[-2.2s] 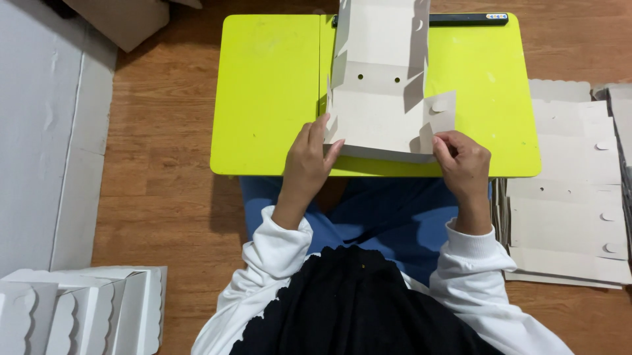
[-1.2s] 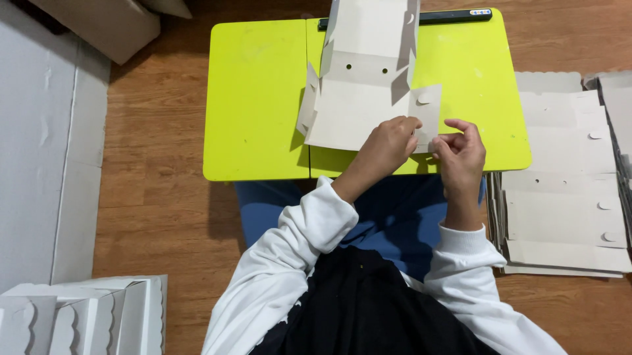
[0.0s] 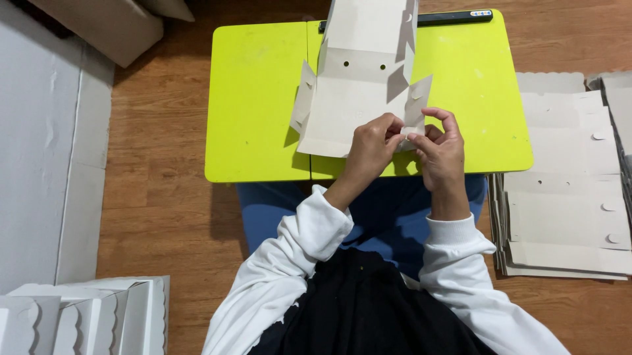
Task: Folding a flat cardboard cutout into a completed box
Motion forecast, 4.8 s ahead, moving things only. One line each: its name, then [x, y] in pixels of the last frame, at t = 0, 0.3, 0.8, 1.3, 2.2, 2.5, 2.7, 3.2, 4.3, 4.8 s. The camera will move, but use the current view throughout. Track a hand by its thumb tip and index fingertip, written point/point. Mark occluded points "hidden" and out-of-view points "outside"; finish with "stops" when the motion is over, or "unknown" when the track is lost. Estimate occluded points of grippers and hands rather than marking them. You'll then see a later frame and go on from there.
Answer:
white cardboard box cutout: [364, 67] [365, 67] [366, 69] [365, 67] [366, 62] [366, 63] [366, 62] [368, 58] [371, 70] [379, 65]
left hand: [404, 136]/[401, 128] [404, 135]/[400, 127] [403, 135]/[400, 129] [405, 133]/[402, 128] [397, 134]/[401, 120] [398, 132]/[401, 117] [400, 133]/[403, 117] [405, 138]/[416, 120] [334, 135]/[328, 110] [362, 136]/[363, 121]
right hand: [407, 135]/[424, 109] [403, 134]/[422, 110] [405, 131]/[423, 110] [404, 128]/[425, 105] [402, 126]/[425, 107] [410, 123]/[415, 124] [412, 125]/[414, 128] [414, 125]/[412, 127] [425, 124]/[433, 109] [392, 142]/[389, 123]

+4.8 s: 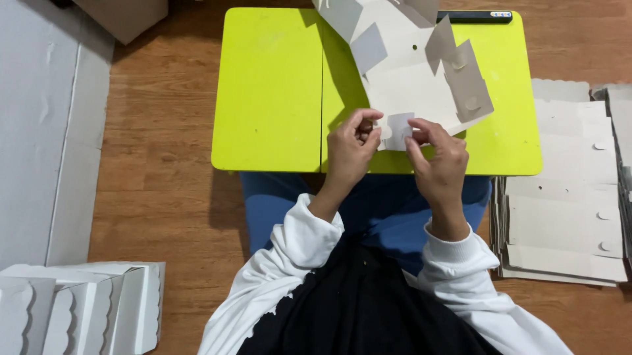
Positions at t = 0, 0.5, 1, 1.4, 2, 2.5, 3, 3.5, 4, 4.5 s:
white cardboard box cutout: [403, 57] [412, 56] [411, 56] [409, 56] [409, 56] [405, 58] [401, 59] [399, 58] [381, 76] [378, 69]
left hand: [378, 130]/[381, 114] [394, 129]/[401, 116] [394, 129]/[399, 115] [393, 128]/[399, 113] [389, 130]/[393, 115] [384, 130]/[388, 116] [384, 133]/[386, 116] [381, 130]/[372, 104] [350, 131]/[341, 118] [387, 125]/[392, 107]
right hand: [408, 138]/[408, 118] [416, 139]/[417, 119] [413, 136]/[418, 111] [412, 136]/[409, 112] [407, 135]/[407, 110] [406, 134]/[406, 105] [400, 132]/[396, 108] [392, 131]/[392, 105] [373, 149]/[372, 113] [432, 54]/[438, 66]

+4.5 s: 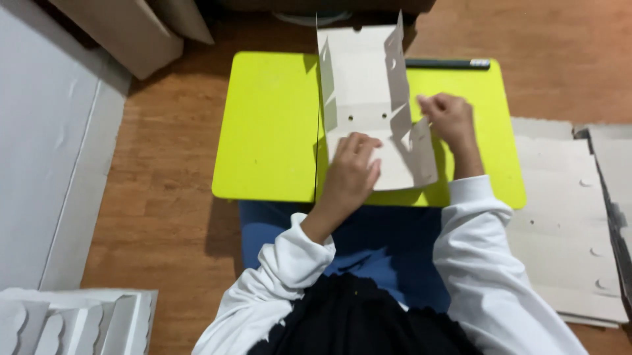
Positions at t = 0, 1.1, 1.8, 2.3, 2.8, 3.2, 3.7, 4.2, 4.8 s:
left hand: [376, 161]/[380, 145] [410, 119]/[417, 118] [402, 131]/[411, 126] [403, 134]/[407, 126] [404, 134]/[408, 128] [402, 131]/[410, 124] [403, 135]/[411, 123] [416, 134]/[410, 127] [323, 132]/[332, 101]
right hand: [418, 98]/[424, 108] [435, 121]/[433, 126] [425, 130]/[434, 117] [419, 133]/[430, 118] [413, 128]/[425, 115] [418, 124]/[427, 112] [417, 123]/[425, 117] [416, 119]/[414, 115] [434, 133]/[433, 122]

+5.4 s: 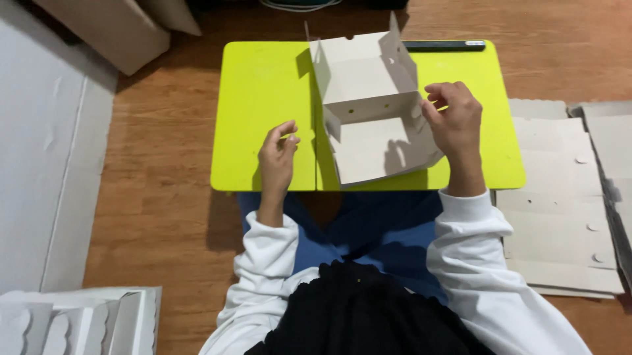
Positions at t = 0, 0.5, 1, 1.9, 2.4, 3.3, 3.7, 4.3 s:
white cardboard box cutout: [370, 106] [372, 105] [380, 110] [391, 107] [391, 107] [385, 102] [377, 107] [371, 118]
left hand: [293, 136]/[291, 122] [318, 124]/[319, 137] [326, 137]/[327, 141] [346, 128]/[341, 136] [352, 130]/[343, 134] [344, 124]/[339, 128] [329, 130]/[326, 135] [321, 137]/[317, 137]
right hand: [426, 103]/[429, 91] [335, 114]/[336, 119] [350, 133]/[345, 130] [366, 132]/[358, 124] [360, 131]/[359, 122] [354, 130]/[354, 123] [338, 145]/[327, 132] [421, 133]/[431, 116]

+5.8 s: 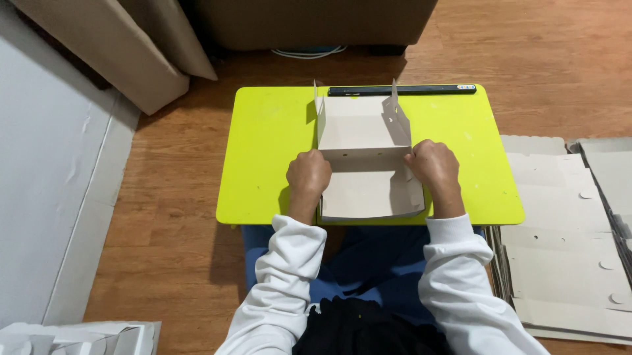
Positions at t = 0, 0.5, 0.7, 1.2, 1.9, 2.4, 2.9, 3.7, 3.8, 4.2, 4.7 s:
white cardboard box cutout: [365, 154] [366, 155] [365, 157] [365, 157] [362, 153] [376, 161] [377, 185] [367, 173] [362, 173] [361, 164] [356, 159]
left hand: [318, 165]/[316, 168] [324, 156]/[314, 160] [317, 148]/[310, 150] [325, 176]/[314, 141] [321, 128]/[308, 114] [299, 156]/[282, 128] [444, 207]/[428, 206] [413, 189]/[418, 190] [410, 190]/[417, 192] [407, 176]/[408, 181] [400, 172]/[402, 171]
right hand: [409, 156]/[413, 166] [417, 148]/[419, 162] [441, 148]/[435, 159] [410, 166]/[415, 169] [398, 118]/[410, 100] [407, 162]/[439, 124] [412, 199]/[446, 170] [427, 186]/[430, 179] [423, 186]/[424, 180] [420, 181]/[422, 176] [413, 171]/[417, 163]

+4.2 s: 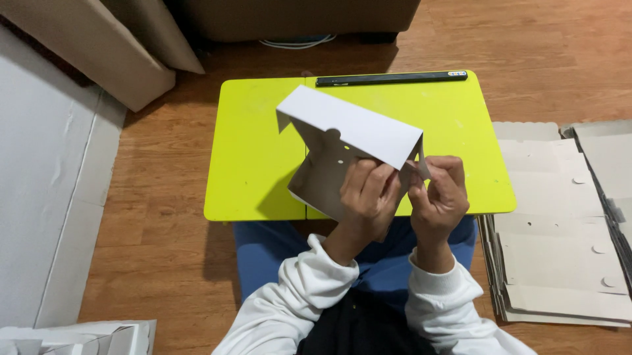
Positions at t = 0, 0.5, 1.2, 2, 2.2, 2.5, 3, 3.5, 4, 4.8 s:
white cardboard box cutout: [349, 153] [344, 148] [344, 143] [341, 142] [342, 143] [340, 143] [355, 146] [392, 151] [389, 153] [401, 151]
left hand: [395, 163]/[396, 169] [389, 160]/[391, 159] [387, 160]/[390, 154] [387, 163]/[386, 157] [391, 164]/[390, 160] [394, 165]/[393, 157] [403, 189]/[421, 157] [346, 175]/[316, 134] [337, 164]/[324, 136] [359, 174]/[354, 150]
right hand: [410, 169]/[413, 163] [403, 158]/[406, 151] [401, 159]/[403, 151] [401, 160]/[416, 151] [403, 157]/[413, 155] [396, 162]/[409, 154] [422, 144]/[431, 139] [464, 122]/[479, 110] [352, 164]/[360, 139] [372, 149]/[376, 139]

